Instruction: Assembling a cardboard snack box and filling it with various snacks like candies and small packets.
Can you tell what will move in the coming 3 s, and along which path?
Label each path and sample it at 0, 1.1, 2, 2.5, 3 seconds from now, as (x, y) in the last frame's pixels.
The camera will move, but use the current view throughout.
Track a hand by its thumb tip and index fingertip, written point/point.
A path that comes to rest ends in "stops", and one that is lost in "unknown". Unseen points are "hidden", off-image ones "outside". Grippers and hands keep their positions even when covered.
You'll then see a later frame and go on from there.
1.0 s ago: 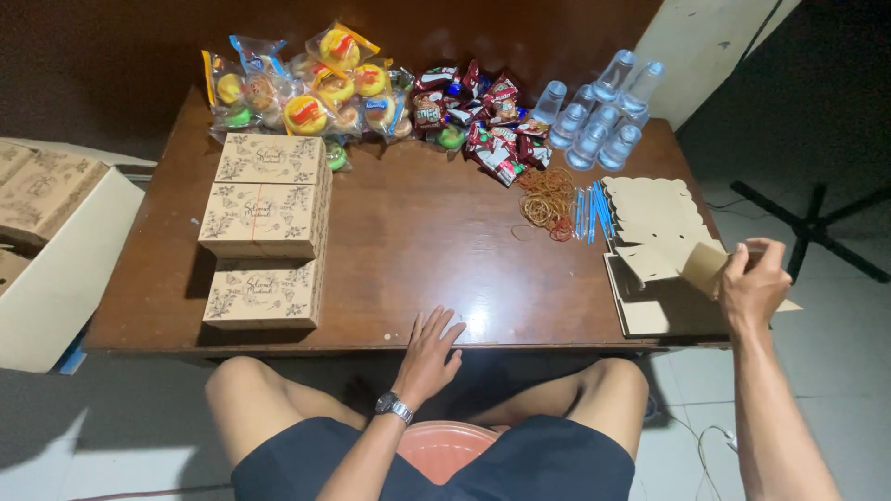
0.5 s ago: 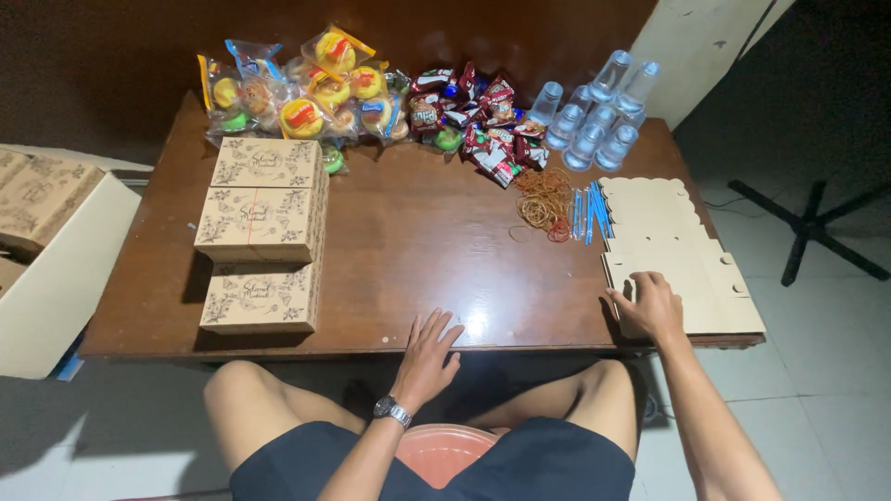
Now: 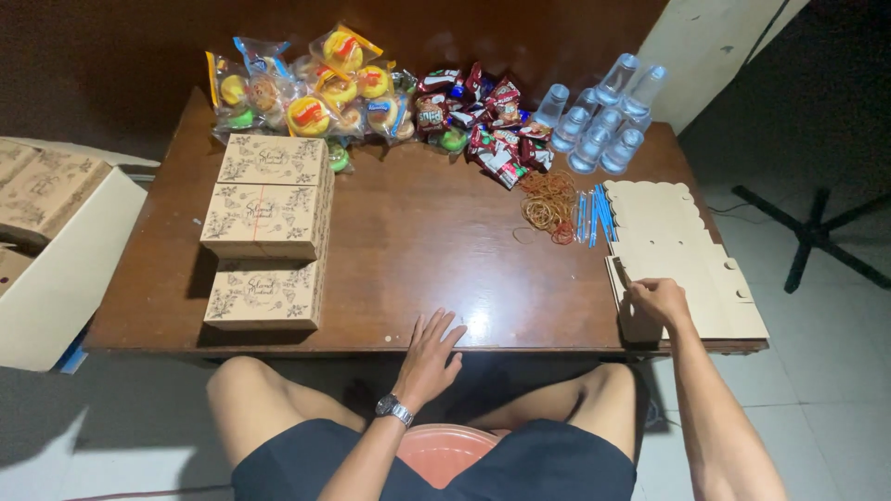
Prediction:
flat cardboard snack box blank: (677, 260) (688, 247) (681, 245) (780, 235) (872, 145)
left hand: (460, 356)/(465, 330) (462, 353)/(469, 328) (637, 314)/(640, 290) (645, 325)/(641, 272) (644, 306)/(636, 277)
right hand: (632, 285)/(630, 283) (744, 235)/(742, 213) (695, 267)/(690, 248) (845, 231)/(846, 211) (868, 219)/(881, 202)

